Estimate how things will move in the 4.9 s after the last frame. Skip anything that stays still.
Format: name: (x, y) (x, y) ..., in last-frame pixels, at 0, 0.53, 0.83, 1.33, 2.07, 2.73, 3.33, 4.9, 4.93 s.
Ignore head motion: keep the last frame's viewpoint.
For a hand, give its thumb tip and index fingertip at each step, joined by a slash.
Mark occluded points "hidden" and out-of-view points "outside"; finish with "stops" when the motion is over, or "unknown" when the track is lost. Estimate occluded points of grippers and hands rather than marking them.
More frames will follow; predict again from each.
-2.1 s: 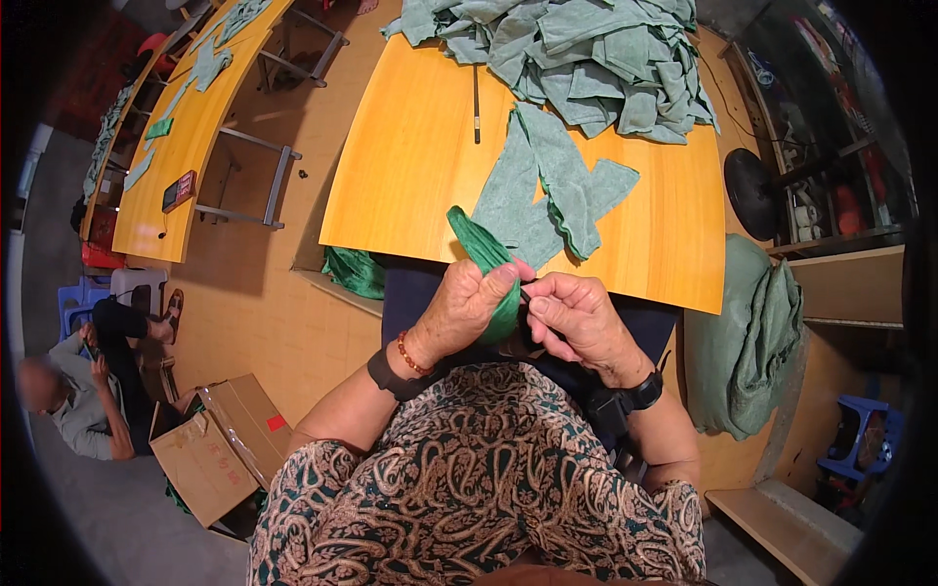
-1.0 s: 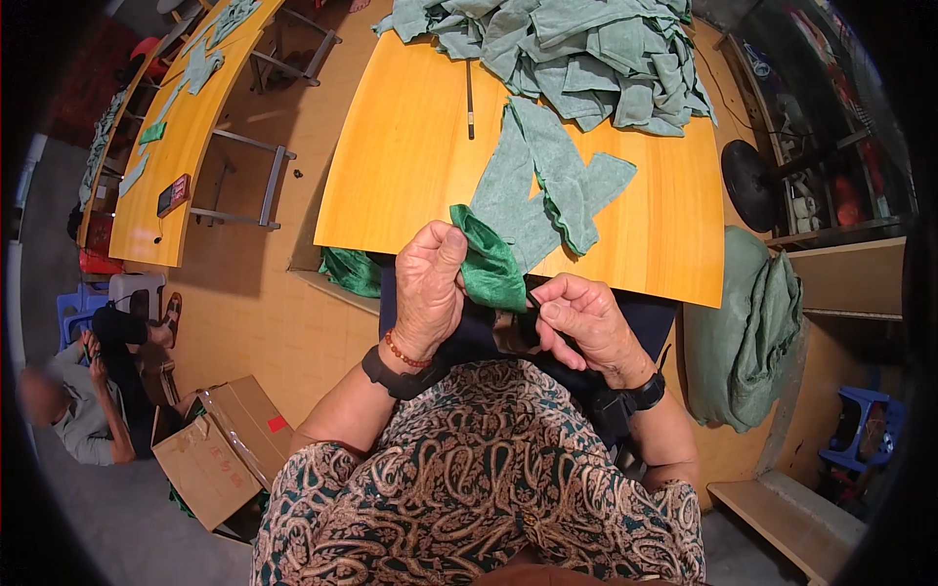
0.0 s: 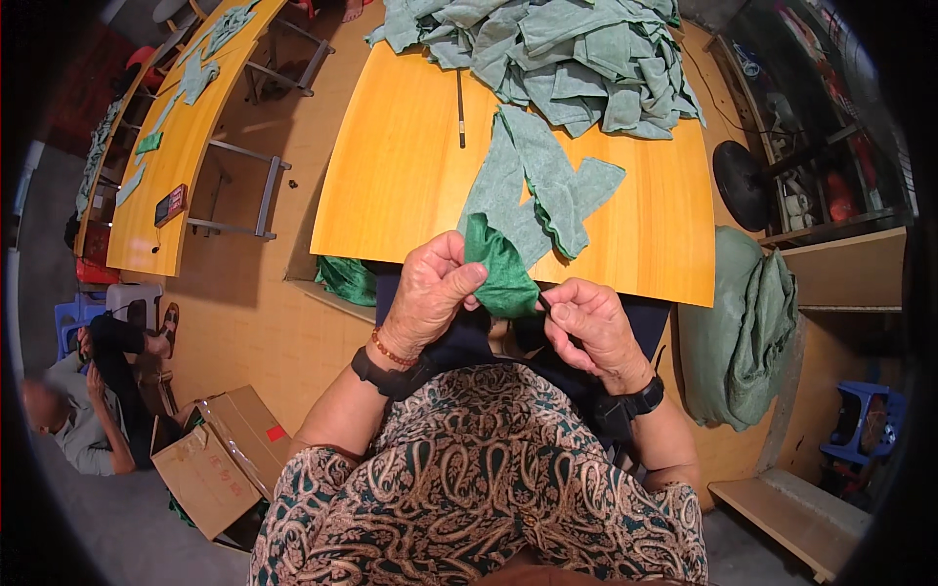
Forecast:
thin black stick: (541, 300) (531, 304) (526, 307) (535, 317) (533, 314) (540, 305) (533, 306) (531, 317) (532, 317)
left hand: (484, 265)/(474, 268) (446, 240)/(451, 234) (457, 242)/(458, 230) (458, 254)/(456, 245) (465, 260)/(466, 245) (480, 258)/(483, 233) (481, 265)/(479, 259) (489, 266)/(500, 250) (488, 265)/(498, 251)

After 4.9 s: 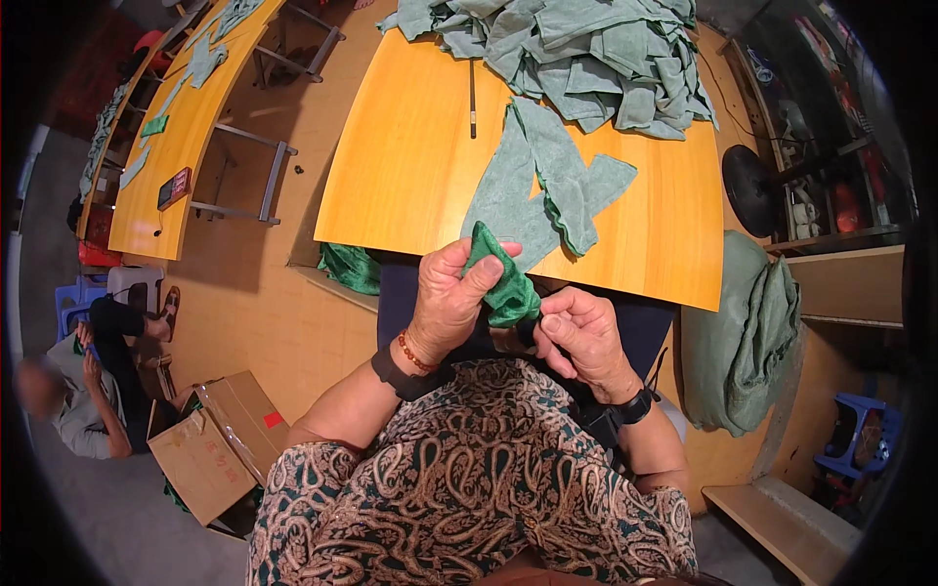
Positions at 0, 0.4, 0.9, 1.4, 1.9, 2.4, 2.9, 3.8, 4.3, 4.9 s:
green fabric piece: (506, 283) (507, 275) (478, 280) (351, 261) (296, 271) hidden hidden hidden hidden hidden
thin black stick: (538, 315) (541, 310) (521, 311) (509, 229) (498, 160) (531, 126) (483, 125) (511, 158) (509, 164) (513, 166)
green fabric piece: (506, 176) (506, 176) (506, 176) (506, 176) (506, 176) (504, 170) (500, 176) (482, 215) stops
left hand: (496, 260)/(507, 247) (504, 269)/(508, 262) (437, 222)/(459, 217) (258, 233)/(294, 218) (266, 269)/(284, 261) (293, 250)/(301, 253) (418, 197)/(430, 185) (464, 214)/(464, 182) (465, 222)/(455, 180) (468, 225)/(456, 180)
right hand: (550, 316)/(537, 309) (554, 309)/(542, 304) (535, 313)/(520, 307) (535, 303)/(531, 276) (523, 213)/(534, 189) (540, 164)/(534, 142) (522, 180)/(517, 171) (497, 218)/(499, 211) (504, 226)/(501, 219) (503, 215)/(502, 218)

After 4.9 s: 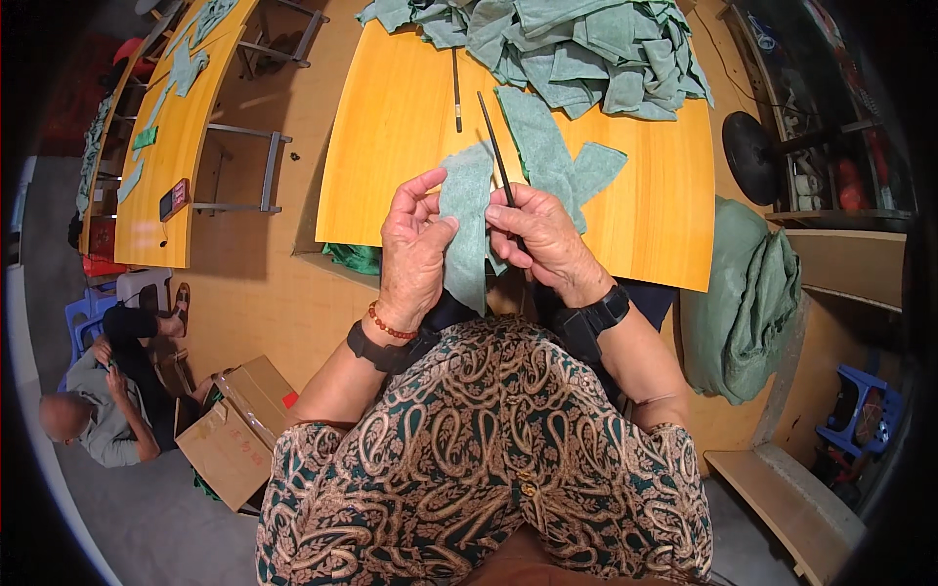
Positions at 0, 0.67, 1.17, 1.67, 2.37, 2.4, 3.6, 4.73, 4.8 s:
thin black stick: (498, 158) (475, 168) (467, 185) (495, 169) (508, 242) (507, 243) (504, 258) (500, 264) (509, 264)
green fabric piece: (467, 220) (482, 223) (466, 225) (464, 212) (449, 219) (447, 221) (470, 219) (463, 213) (457, 210)
left hand: (457, 219)/(444, 176) (473, 219)/(473, 216) (467, 232)/(477, 219) (457, 214)/(458, 198) (443, 205)/(431, 180) (442, 205)/(431, 183) (453, 223)/(444, 222) (439, 207)/(456, 206) (439, 205)/(459, 203)
right hand: (491, 207)/(490, 209) (487, 223)/(493, 225) (487, 237)/(492, 235) (503, 228)/(495, 224) (547, 274)/(524, 248) (546, 274)/(524, 249) (530, 283)/(510, 262) (531, 292)/(511, 276) (534, 291)/(515, 278)

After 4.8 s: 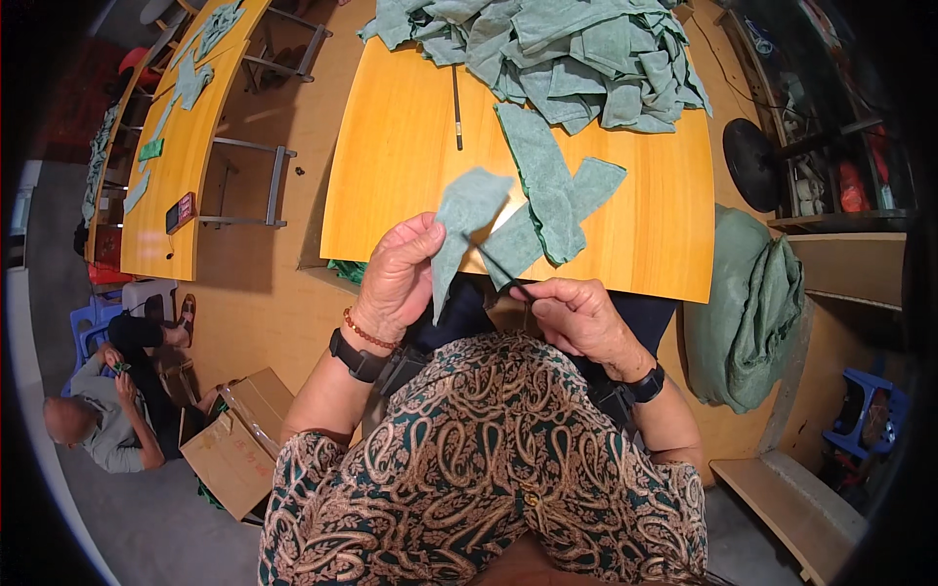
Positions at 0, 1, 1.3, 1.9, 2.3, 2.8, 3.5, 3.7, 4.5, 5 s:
thin black stick: (510, 280) (512, 170) (515, 169) (468, 202) (488, 173) (475, 195) (519, 257) (528, 258) (550, 259) (521, 277)
green fabric piece: (457, 229) (489, 239) (493, 234) (490, 226) (495, 229) (492, 235) (465, 218) (472, 211) (452, 208) (460, 231)
left hand: (440, 223)/(460, 220) (471, 229)/(500, 225) (482, 229)/(498, 223) (491, 226)/(491, 204) (479, 230)/(474, 218) (491, 239)/(485, 228) (464, 211)/(456, 207) (469, 213)/(458, 206) (440, 203)/(425, 197) (442, 214)/(444, 211)
right hand: (536, 307)/(517, 294) (495, 241)/(500, 244) (502, 231)/(511, 229) (494, 246)/(518, 240) (494, 238)/(511, 243) (510, 232)/(527, 229) (555, 291)/(542, 259) (550, 289)/(535, 256) (574, 300)/(555, 270) (548, 303)/(525, 277)

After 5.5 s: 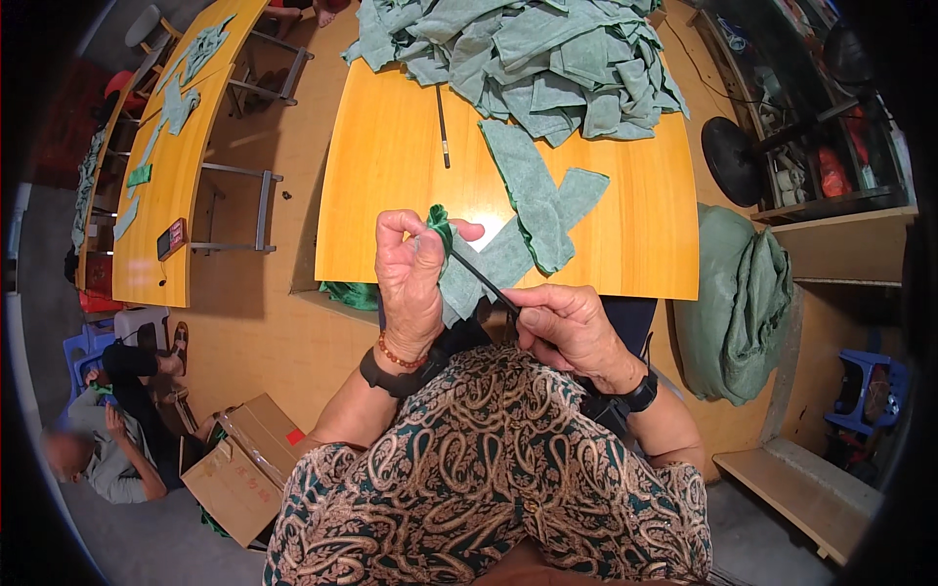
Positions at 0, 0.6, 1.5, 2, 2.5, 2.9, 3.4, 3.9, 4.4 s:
thin black stick: (492, 287) (478, 275) (495, 284) (500, 275) (497, 276) (483, 272) (513, 279) (498, 282) (494, 281)
green fabric piece: (447, 252) (450, 244) (444, 235) (424, 218) (437, 226) (453, 236) (440, 226) (447, 237) (425, 220)
left hand: (434, 231)/(425, 228) (432, 233)/(423, 234) (431, 229)/(430, 229) (414, 214)/(415, 217) (430, 224)/(426, 225) (457, 242)/(447, 241) (430, 221)/(429, 221) (442, 242)/(436, 238) (440, 238)/(431, 234)
right hand: (526, 318)/(504, 297) (497, 284)/(473, 271) (519, 300)/(496, 284) (535, 302)/(509, 286) (536, 305)/(512, 291) (509, 292)/(487, 277) (546, 312)/(520, 282) (534, 308)/(506, 288) (514, 305)/(497, 287)

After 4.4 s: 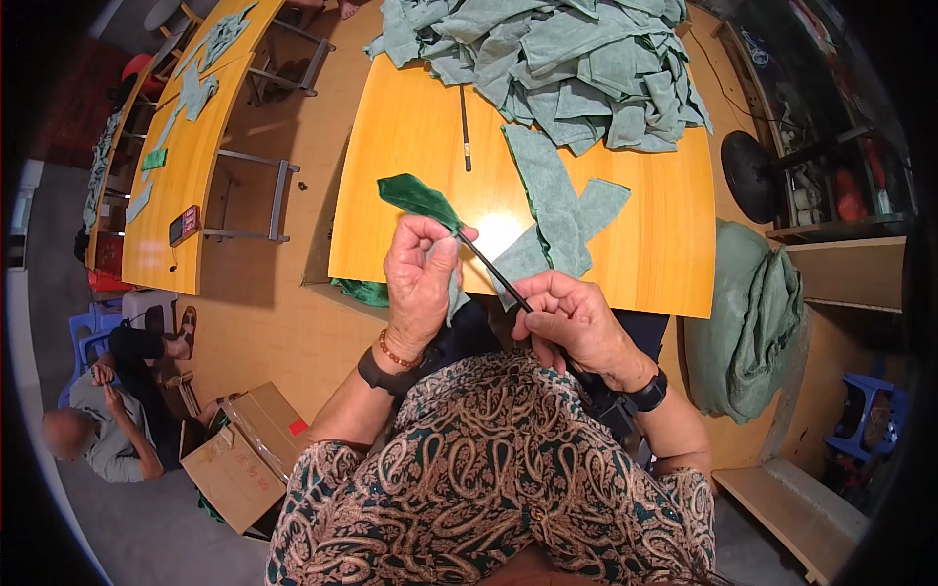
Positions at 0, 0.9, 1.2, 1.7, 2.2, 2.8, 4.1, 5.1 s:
thin black stick: (510, 289) (542, 296) (539, 304) (538, 301) (540, 301) (532, 302) (582, 199) (595, 205)
green fabric piece: (444, 223) (498, 263) (498, 270) (501, 272) (503, 270) (487, 261) (498, 241) (509, 252)
left hand: (458, 242)/(449, 237) (467, 247)/(474, 241) (475, 257)/(476, 256) (491, 269)/(488, 271) (493, 252)/(503, 245) (475, 225)/(481, 212) (345, 196)/(448, 167) (500, 261)/(491, 245)
right hand: (528, 313)/(512, 294) (555, 310)/(537, 301) (554, 314)/(536, 301) (554, 314)/(534, 303) (555, 311)/(536, 301) (557, 323)/(537, 315) (555, 271)/(559, 255) (567, 274)/(581, 219)

